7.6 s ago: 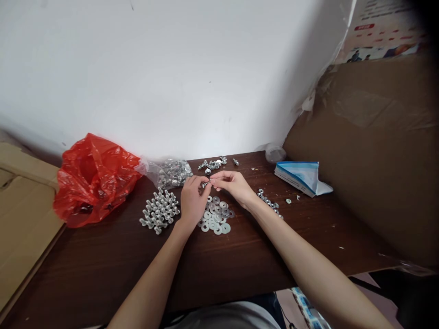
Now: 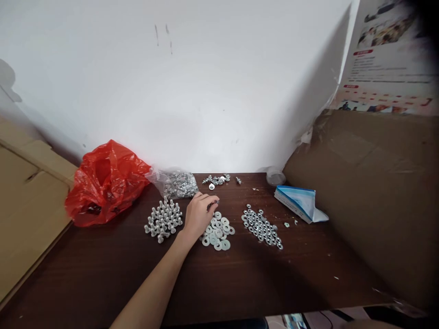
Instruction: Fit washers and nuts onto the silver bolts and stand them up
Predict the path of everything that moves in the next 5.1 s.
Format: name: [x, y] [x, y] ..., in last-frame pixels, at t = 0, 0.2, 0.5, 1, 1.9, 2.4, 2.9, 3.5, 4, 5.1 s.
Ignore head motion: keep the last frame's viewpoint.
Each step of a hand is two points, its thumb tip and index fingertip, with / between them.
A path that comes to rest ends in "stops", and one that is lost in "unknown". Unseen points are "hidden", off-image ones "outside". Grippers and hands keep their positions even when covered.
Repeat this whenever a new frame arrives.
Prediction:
left hand: [216, 203]/[220, 201] [215, 203]/[219, 201] [210, 202]/[214, 201] [212, 202]/[211, 193] [209, 197]/[209, 191] unknown

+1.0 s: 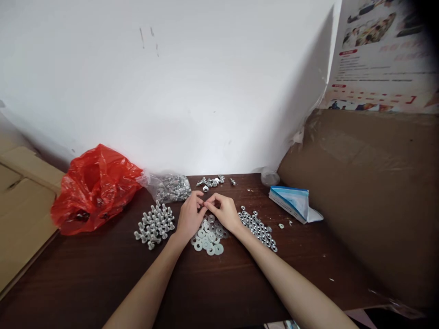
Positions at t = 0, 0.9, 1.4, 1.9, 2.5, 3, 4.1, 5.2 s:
right hand: [206, 203]/[207, 206] [205, 201]/[207, 200] [205, 201]/[207, 200] [204, 201]/[206, 200] [209, 197]/[209, 196] [209, 195]/[211, 195] [207, 196]/[212, 202] [208, 197]/[208, 199]

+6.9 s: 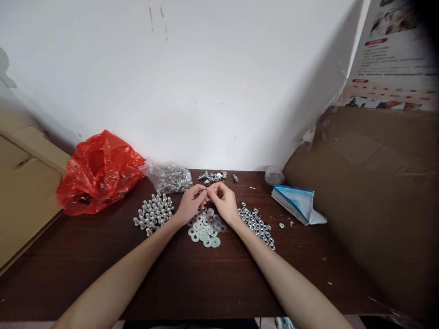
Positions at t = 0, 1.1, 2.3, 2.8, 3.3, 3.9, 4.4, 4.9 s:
right hand: [209, 188]/[209, 191] [208, 190]/[208, 190] [208, 188]/[212, 195] [211, 189]/[213, 201] stops

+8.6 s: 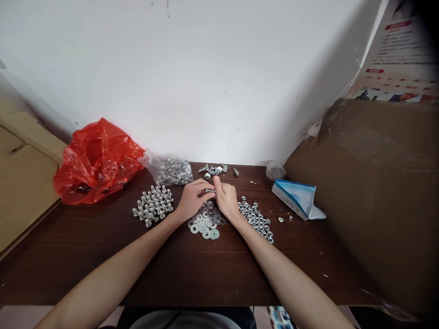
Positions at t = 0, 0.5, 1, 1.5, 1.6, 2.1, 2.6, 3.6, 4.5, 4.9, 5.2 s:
small silver nut: hidden hidden hidden hidden hidden hidden [209, 189] [222, 210] [221, 203] [217, 190] [212, 191]
left hand: [215, 193]/[217, 190] [209, 188]/[212, 186] [209, 188]/[212, 187] [208, 188]/[211, 188] [208, 188]/[210, 189] [205, 187]/[208, 187] [205, 189]/[207, 188] [206, 191]/[208, 193] [209, 191]/[210, 192] stops
right hand: [215, 177]/[217, 198] [210, 182]/[210, 192] [208, 183]/[211, 193] [208, 183]/[211, 193] [208, 184]/[211, 193] [207, 184]/[205, 191] [214, 184]/[207, 185] [222, 204]/[217, 202] [226, 205]/[220, 203] [219, 193]/[215, 190] [212, 192]/[210, 191]

